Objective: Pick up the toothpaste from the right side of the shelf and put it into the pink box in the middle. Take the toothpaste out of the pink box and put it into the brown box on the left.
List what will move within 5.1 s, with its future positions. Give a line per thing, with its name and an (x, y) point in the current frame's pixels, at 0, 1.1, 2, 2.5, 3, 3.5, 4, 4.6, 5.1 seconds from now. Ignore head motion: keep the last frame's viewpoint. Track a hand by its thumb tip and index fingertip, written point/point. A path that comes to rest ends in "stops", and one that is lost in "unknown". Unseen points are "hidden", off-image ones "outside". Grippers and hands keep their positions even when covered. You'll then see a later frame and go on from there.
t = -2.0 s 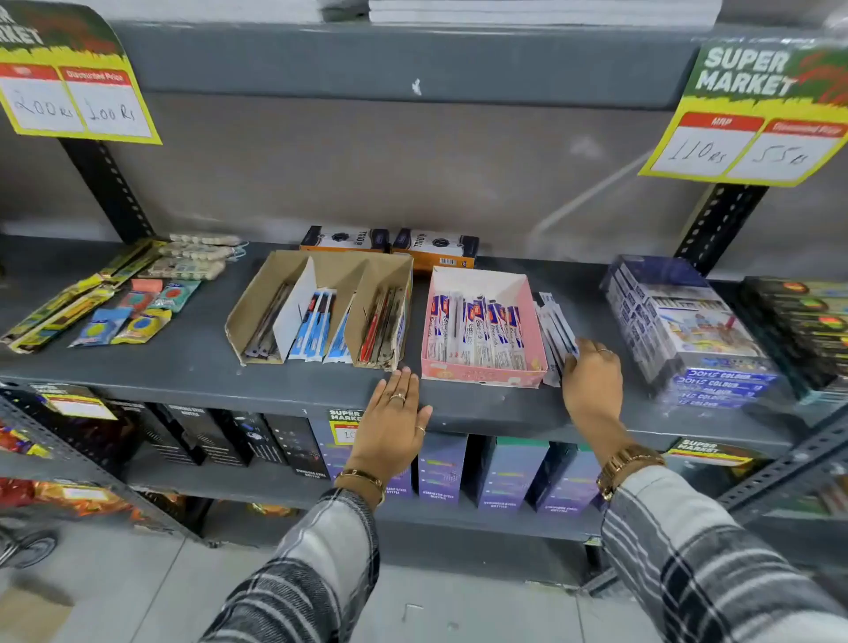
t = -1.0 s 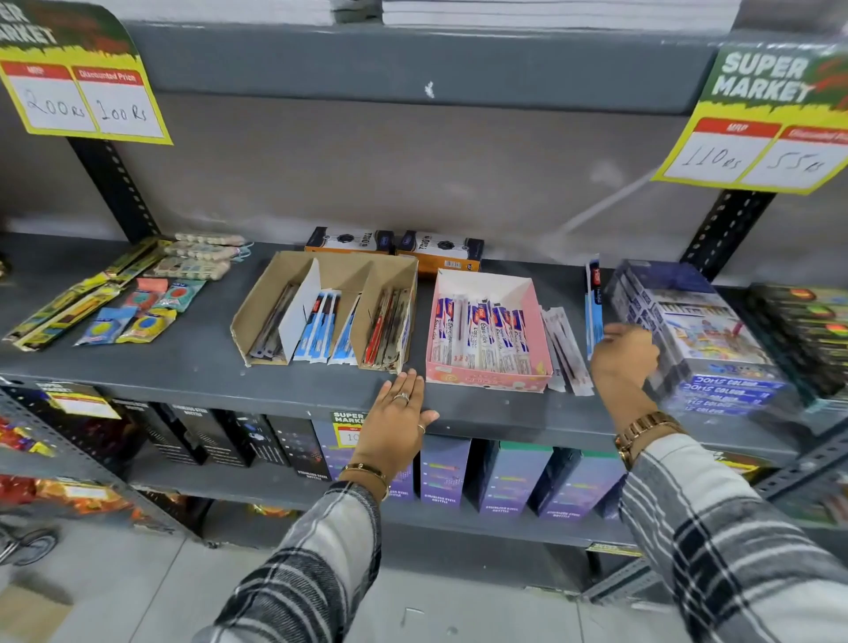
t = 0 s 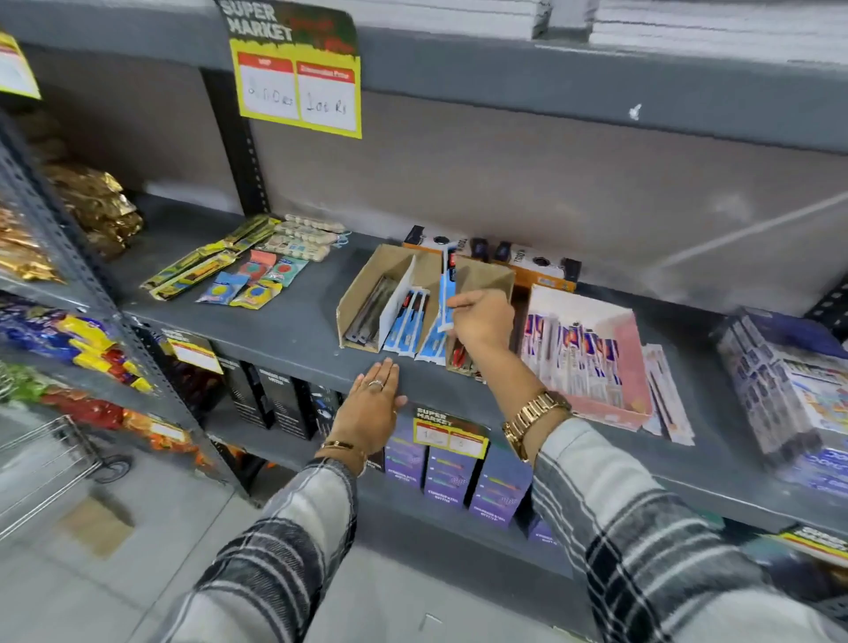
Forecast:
blue toothpaste packet: (448, 290) (442, 310) hidden hidden hidden hidden hidden hidden hidden
white and purple toothpaste packet: (669, 392) (669, 392) (661, 381) (657, 375) (678, 369) (630, 331) (600, 357) hidden hidden
left hand: (402, 391)/(394, 358) (397, 392)/(392, 357) (516, 433)/(505, 391) (524, 425)/(509, 390) (525, 425)/(510, 388) (512, 431)/(504, 388) (509, 430)/(502, 386) (508, 428)/(503, 385) (522, 435)/(501, 388)
right hand: (469, 312)/(449, 304) (415, 325)/(426, 315) (656, 372)/(653, 356) (662, 417)/(674, 414) (713, 417)/(702, 407) (655, 358)/(650, 350) (599, 360)/(608, 361) (644, 354)/(636, 354) (666, 418)/(680, 417)

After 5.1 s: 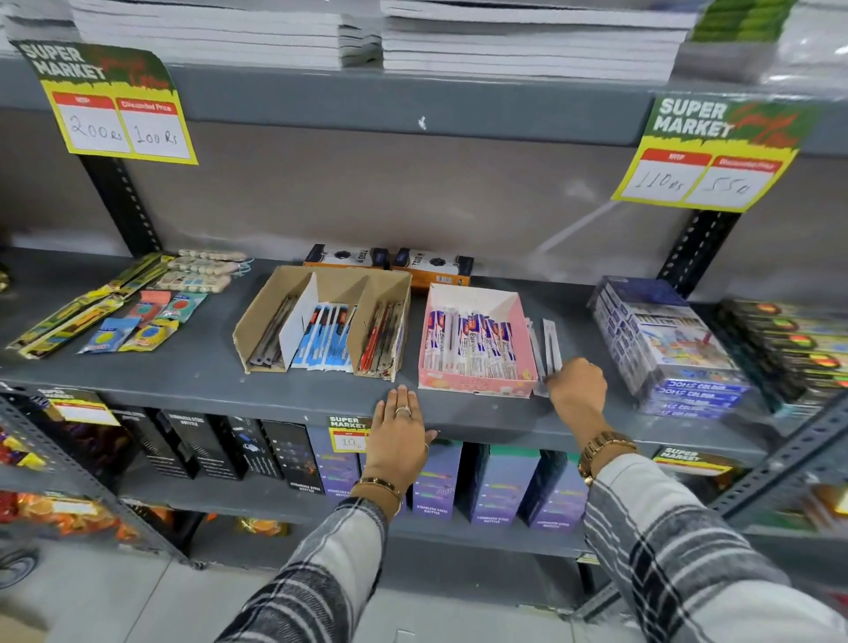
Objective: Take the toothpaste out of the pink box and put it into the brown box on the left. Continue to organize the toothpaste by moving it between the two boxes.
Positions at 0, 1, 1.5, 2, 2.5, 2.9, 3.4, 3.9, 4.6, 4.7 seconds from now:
white and purple toothpaste packet: (553, 349) (578, 326) (499, 321) (502, 334) (502, 332) hidden hidden hidden hidden hidden
blue toothpaste packet: (535, 354) (535, 354) (535, 354) (535, 354) (535, 354) (535, 354) (539, 343) (569, 342) (417, 287) (364, 289)
left hand: (432, 421)/(408, 381) (429, 436)/(411, 381) (424, 434)/(409, 381) (423, 430)/(410, 380) (423, 431)/(411, 380) (426, 431)/(411, 381) (428, 436)/(412, 381) (426, 435)/(413, 380) (337, 416)/(313, 378) (321, 415)/(297, 377)
right hand: (552, 381)/(565, 378) (580, 372)/(571, 368) (508, 345)/(505, 345) (484, 348)/(492, 342) (489, 345)/(494, 347) (550, 359)/(544, 364) (546, 369)/(551, 371) (577, 379)/(573, 369) (435, 319)/(433, 307) (396, 316)/(387, 308)

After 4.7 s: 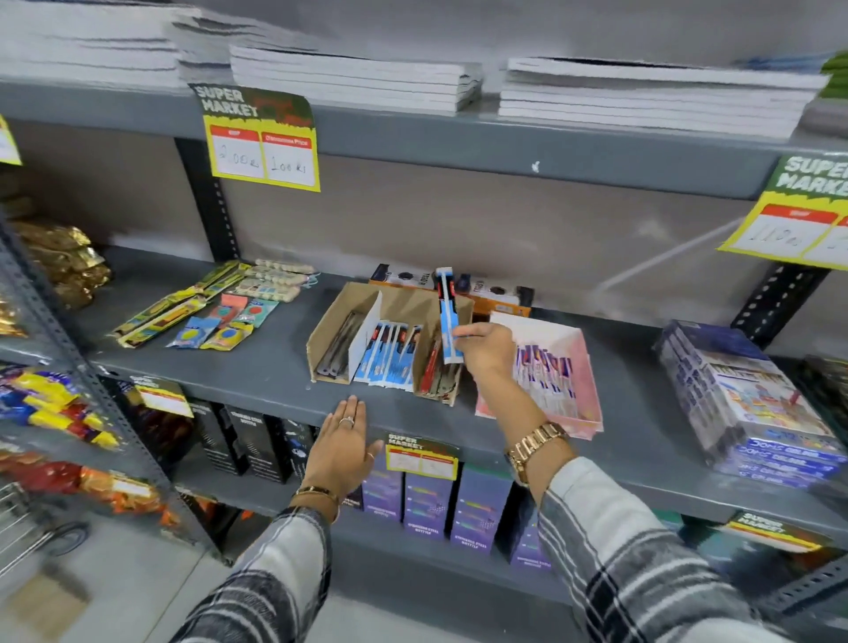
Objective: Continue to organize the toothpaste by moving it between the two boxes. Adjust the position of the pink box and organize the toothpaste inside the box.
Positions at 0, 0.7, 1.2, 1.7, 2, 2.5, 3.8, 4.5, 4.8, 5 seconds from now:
blue toothpaste packet: (448, 316) (390, 329) hidden hidden hidden hidden hidden hidden hidden hidden
white and purple toothpaste packet: hidden hidden hidden hidden hidden (599, 380) (611, 344) (554, 364) hidden hidden
left hand: (381, 432)/(361, 391) (370, 433)/(358, 388) (366, 434)/(361, 390) (429, 442)/(406, 400) (484, 456)/(467, 405) (492, 459)/(472, 407) stops
right hand: (463, 342)/(454, 334) (389, 358)/(389, 354) (386, 341)/(382, 326) (494, 348)/(492, 322) (615, 377)/(608, 362) (603, 415)/(607, 411) (604, 385)/(606, 379) (554, 379)/(561, 377) (566, 371)/(570, 365) (580, 368)/(584, 367)

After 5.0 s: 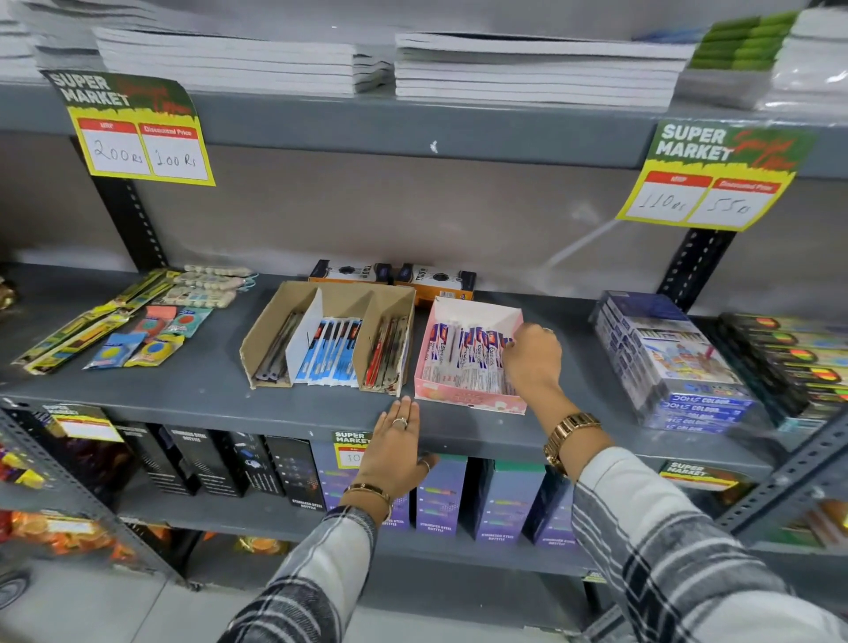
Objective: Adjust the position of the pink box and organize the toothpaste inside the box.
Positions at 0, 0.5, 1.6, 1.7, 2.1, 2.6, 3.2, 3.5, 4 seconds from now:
left hand: (440, 445)/(414, 391) (434, 413)/(407, 375) (443, 422)/(415, 384) (445, 424)/(414, 388) (448, 425)/(413, 387) (447, 427)/(412, 394) (445, 426)/(414, 388) stops
right hand: (517, 345)/(522, 344) (527, 377)/(530, 381) (523, 349)/(531, 333) (495, 346)/(502, 333) (448, 371)/(461, 363) (461, 343)/(467, 348) (464, 366)/(467, 356) (458, 370)/(462, 367) (467, 372)/(459, 356)

